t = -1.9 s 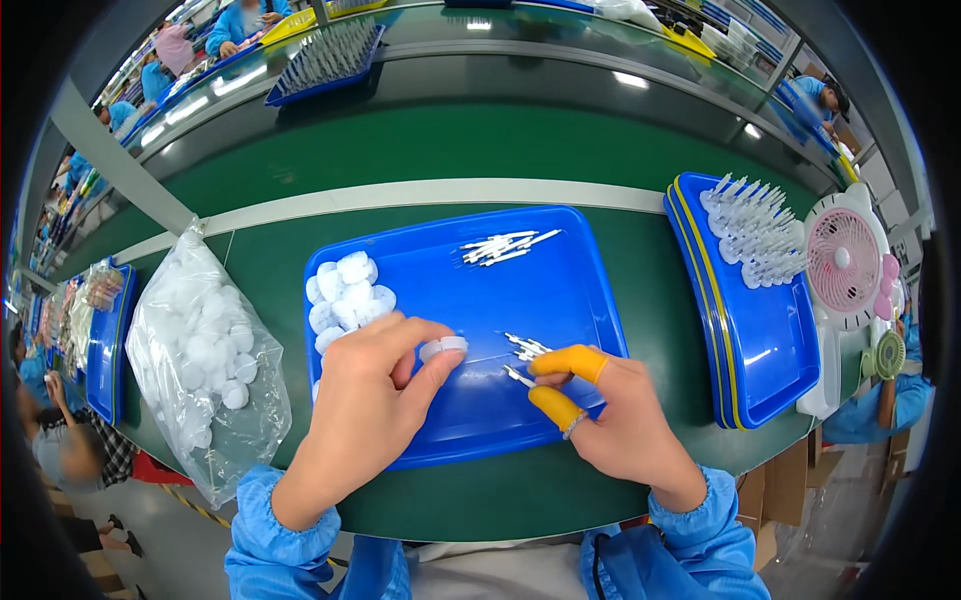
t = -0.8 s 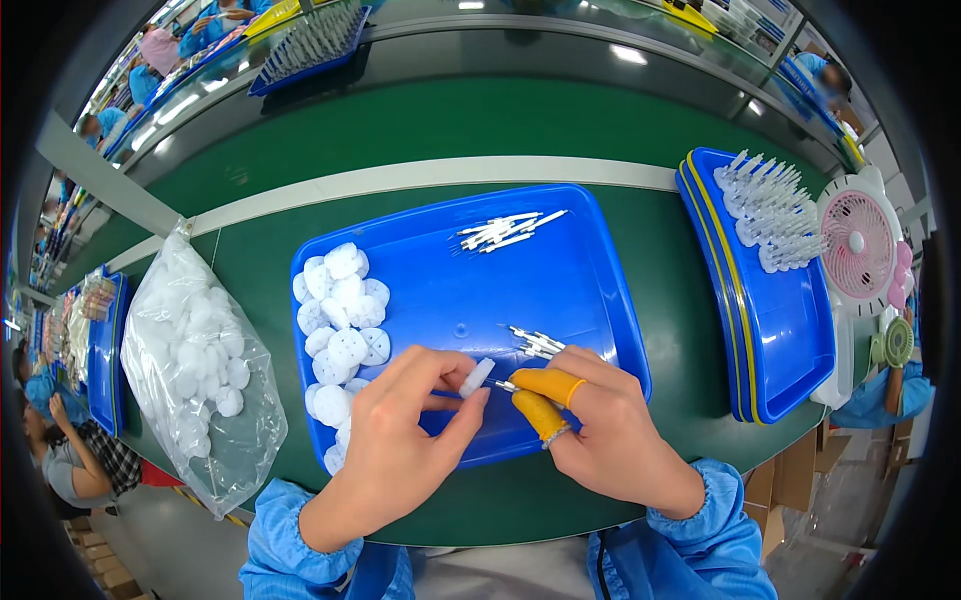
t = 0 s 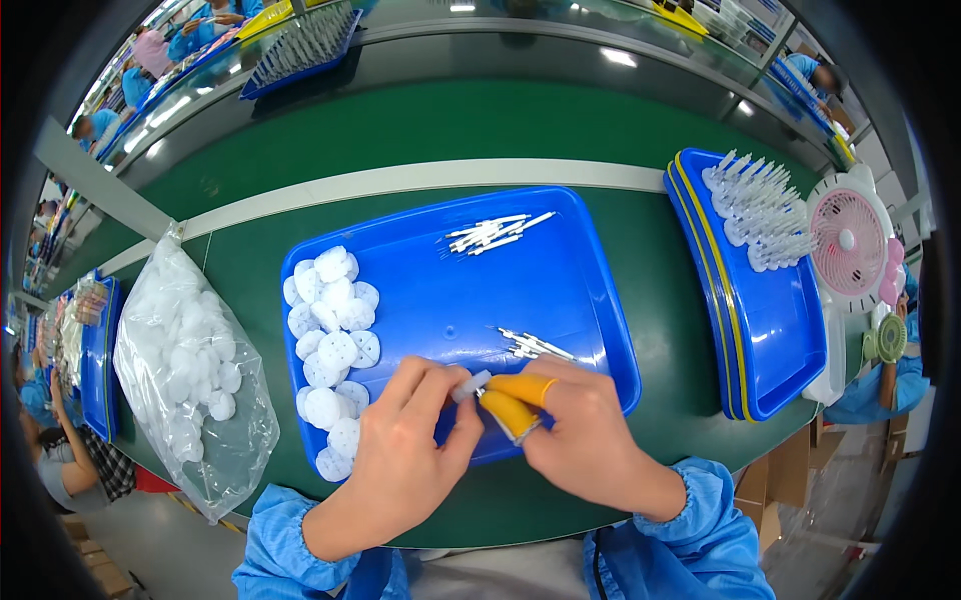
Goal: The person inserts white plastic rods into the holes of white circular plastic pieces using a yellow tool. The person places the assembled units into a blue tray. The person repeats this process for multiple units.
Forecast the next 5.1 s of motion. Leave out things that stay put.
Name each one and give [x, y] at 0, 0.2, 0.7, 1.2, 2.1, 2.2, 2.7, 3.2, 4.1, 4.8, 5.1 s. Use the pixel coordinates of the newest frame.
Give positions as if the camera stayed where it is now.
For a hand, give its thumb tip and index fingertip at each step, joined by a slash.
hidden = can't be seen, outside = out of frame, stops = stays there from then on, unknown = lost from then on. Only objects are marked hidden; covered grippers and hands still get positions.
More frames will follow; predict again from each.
white perforated plastic disc: [471, 385] [447, 366] [466, 381] [465, 377] [450, 369] [456, 373] [466, 380] [474, 382] [457, 371] [463, 373] [468, 375]
thin white plastic rod: [485, 396] [480, 396] [496, 422] [504, 397] [486, 398] [492, 403] [489, 426] [484, 423] [477, 419] [489, 415] hidden
thin white plastic rod: hidden [531, 354] [494, 400] [499, 381] [489, 398] [497, 401] [501, 423] [495, 418] [485, 411] [494, 412] hidden
thin white plastic rod: hidden hidden hidden hidden hidden [539, 345] [496, 403] [494, 389] [496, 402] [504, 400] hidden
thin white plastic rod: hidden hidden hidden hidden hidden hidden [531, 343] [531, 343] [524, 346] [500, 377] [490, 384]
left hand: [464, 402]/[461, 380] [446, 382]/[443, 356] [463, 394]/[465, 374] [465, 392]/[451, 379] [452, 387]/[446, 364] [451, 385]/[452, 370] [465, 392]/[466, 377] [471, 399]/[463, 384] [455, 383]/[454, 368] [458, 387]/[453, 374] [468, 392]/[457, 378]
right hand: [520, 421]/[502, 390] [558, 383]/[547, 362] [537, 435]/[503, 397] [549, 422]/[528, 391] [554, 385]/[540, 358] [573, 372]/[562, 349] [540, 439]/[506, 401] [530, 429]/[510, 394] [553, 369]/[543, 346] [547, 422]/[523, 386] [534, 428]/[510, 394]

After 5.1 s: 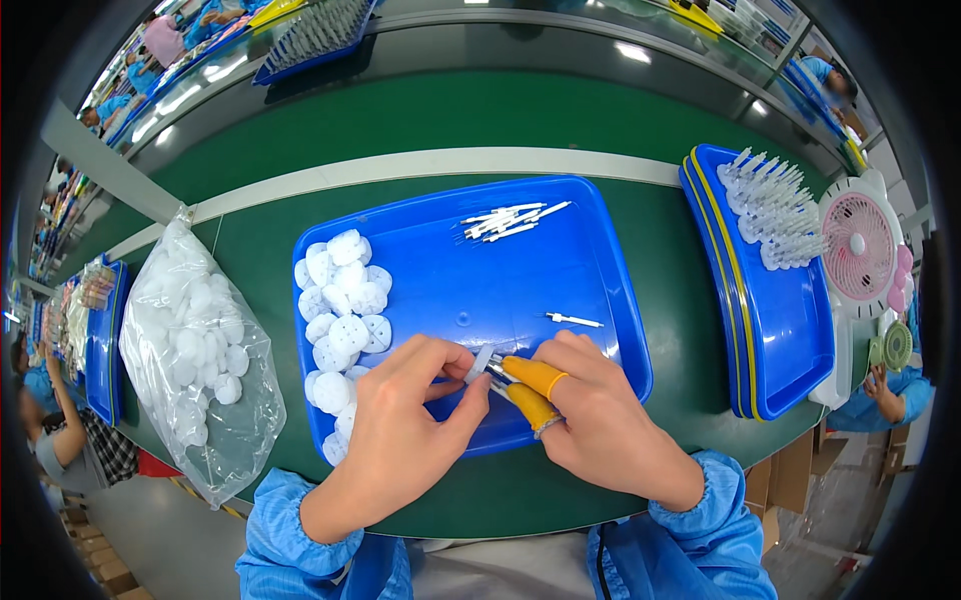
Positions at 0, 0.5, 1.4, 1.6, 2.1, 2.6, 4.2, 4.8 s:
white perforated plastic disc: [479, 363] [480, 376] [489, 365] [491, 366] [487, 364] [492, 372] [498, 380] [501, 379]
left hand: [479, 380]/[468, 366] [479, 399]/[472, 376] [498, 401]/[483, 330] [497, 402]/[483, 331] [496, 399]/[479, 327] [498, 405]/[484, 330] [504, 412]/[494, 334] [503, 416]/[496, 334]
right hand: [544, 419]/[521, 383] [536, 421]/[518, 397] [557, 428]/[512, 379] [555, 433]/[506, 390] [562, 428]/[517, 385] [568, 422]/[531, 382] [566, 426]/[517, 380] [554, 438]/[515, 399]

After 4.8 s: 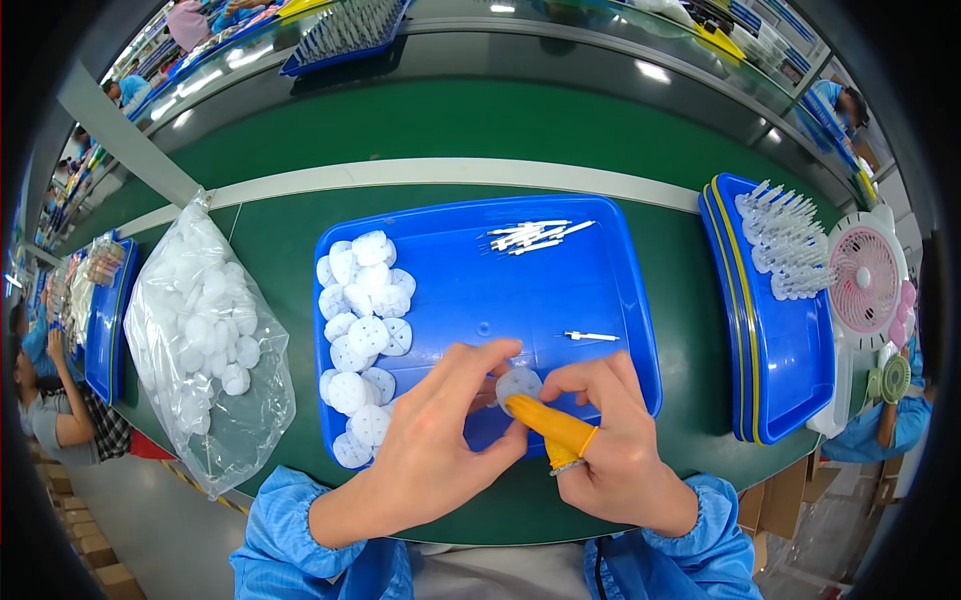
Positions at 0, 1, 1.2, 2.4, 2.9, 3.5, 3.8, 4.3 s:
white perforated plastic disc: [520, 390] [653, 374] [772, 316] [769, 288] stops
white perforated plastic disc: hidden hidden hidden hidden [360, 296] [470, 364] [497, 378] [501, 380]
bunch of white plastic rods: [532, 237] [532, 237] [532, 237] [524, 280] [515, 357] [541, 354] stops
left hand: [517, 426]/[519, 345] [513, 439]/[510, 356] [507, 436]/[513, 384] [329, 281]/[326, 256] [367, 308]/[373, 293] [469, 377]/[473, 351] [486, 394]/[491, 371] [497, 397]/[492, 381]
right hand: [564, 450]/[531, 410] [679, 383]/[688, 355] [786, 312]/[785, 304] [557, 299]/[540, 286] [553, 396]/[543, 368] [523, 427]/[509, 389] [550, 445]/[538, 411] [548, 435]/[529, 392]

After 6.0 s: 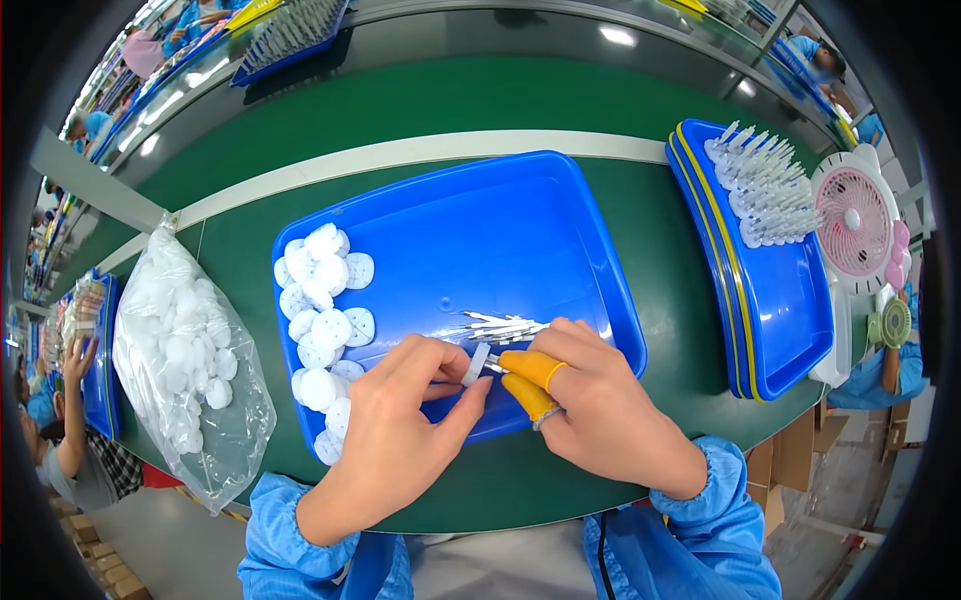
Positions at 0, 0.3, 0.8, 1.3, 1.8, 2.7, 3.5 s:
white perforated plastic disc: [476, 364] [475, 372] [446, 342] [467, 358] [470, 359] [454, 346] [462, 351]
thin white plastic rod: hidden hidden [480, 377] [490, 406] [482, 404] [469, 401] [490, 395]
thin white plastic rod: [499, 367] [493, 379] [485, 376] [500, 400] [493, 397] [480, 391] [495, 392]
thin white plastic rod: hidden hidden [525, 338] [495, 376] [492, 370] [489, 383] [500, 389]
thin white plastic rod: hidden hidden hidden hidden hidden [534, 319] [495, 359]
left hand: [475, 380]/[464, 365] [474, 390]/[468, 369] [440, 356]/[437, 337] [462, 372]/[464, 353] [468, 376]/[458, 362] [454, 359]/[449, 337] [462, 368]/[453, 351]
right hand: [545, 409]/[517, 372] [529, 425]/[508, 385] [569, 357]/[549, 336] [544, 400]/[503, 370] [535, 413]/[508, 378] [571, 333]/[559, 311] [552, 391]/[512, 362]

